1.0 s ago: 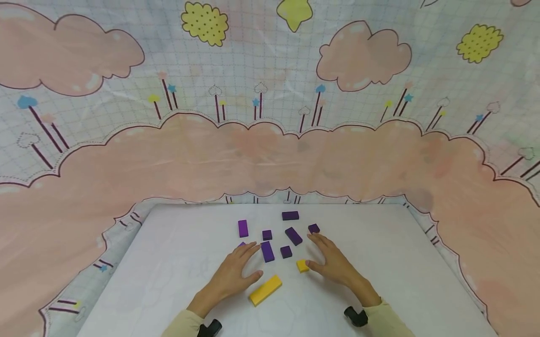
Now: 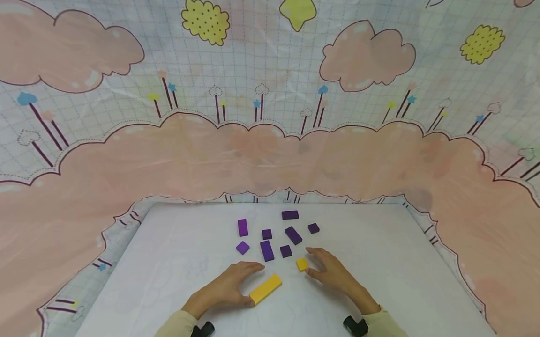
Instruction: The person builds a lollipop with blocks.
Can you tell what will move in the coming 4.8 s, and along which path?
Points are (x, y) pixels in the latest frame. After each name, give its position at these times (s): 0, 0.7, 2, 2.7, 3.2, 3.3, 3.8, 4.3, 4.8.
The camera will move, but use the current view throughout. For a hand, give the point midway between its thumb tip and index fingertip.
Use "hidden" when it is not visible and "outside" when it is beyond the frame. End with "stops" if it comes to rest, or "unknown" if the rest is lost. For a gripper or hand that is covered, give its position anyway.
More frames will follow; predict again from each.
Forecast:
long yellow block: (266, 289) (269, 291) (269, 294) (274, 292) (278, 296) (279, 296) (283, 297) stops
small yellow square block: (302, 265) (302, 266) (301, 265) (301, 267) (296, 266) (294, 266) (288, 267) stops
left hand: (254, 285) (263, 289) (266, 294) (271, 292) (275, 297) (276, 297) (279, 298) (281, 296) (277, 290)
right hand: (299, 259) (299, 263) (298, 265) (298, 266) (292, 265) (291, 265) (286, 267) stops

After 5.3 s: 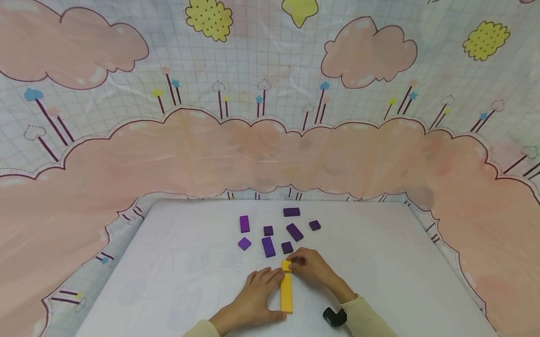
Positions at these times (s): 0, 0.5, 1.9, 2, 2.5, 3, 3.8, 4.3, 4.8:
right hand: (283, 263) (282, 266) (279, 268) (280, 267) (288, 251) (292, 243) (294, 233) stops

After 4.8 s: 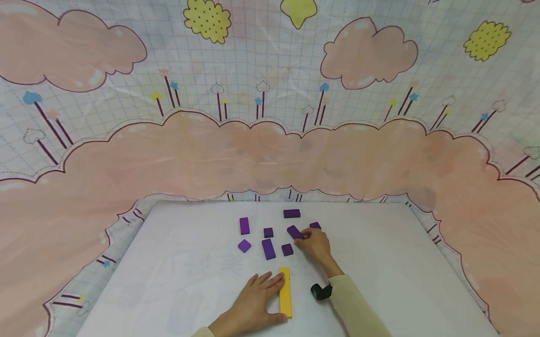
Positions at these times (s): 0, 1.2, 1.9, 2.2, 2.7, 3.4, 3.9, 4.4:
dark purple rectangular block: (295, 234) (300, 235) (297, 246) (296, 249) (292, 255) (287, 260) stops
right hand: (293, 237) (298, 239) (295, 248) (294, 252) (291, 258) (288, 262) stops

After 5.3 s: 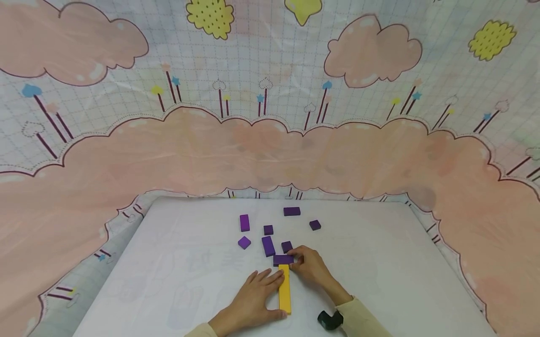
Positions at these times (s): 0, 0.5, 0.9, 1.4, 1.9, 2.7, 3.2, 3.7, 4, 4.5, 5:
right hand: (284, 260) (283, 265) (282, 264) (284, 265) (284, 264) (287, 248) stops

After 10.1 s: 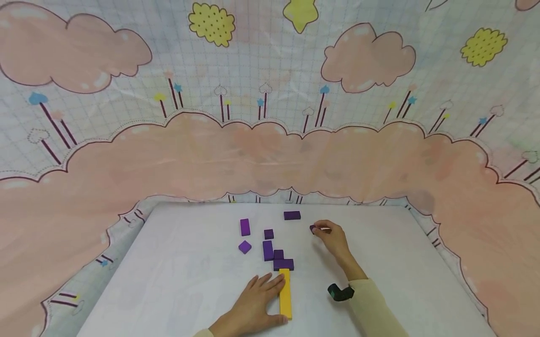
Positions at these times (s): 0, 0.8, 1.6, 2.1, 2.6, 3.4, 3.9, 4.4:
small dark purple square block: (315, 228) (316, 229) (315, 229) (313, 229) (313, 230) (310, 232) (305, 238) (300, 245)
right hand: (308, 227) (315, 225) (313, 227) (310, 230) (310, 230) (308, 233) (301, 238) (296, 247)

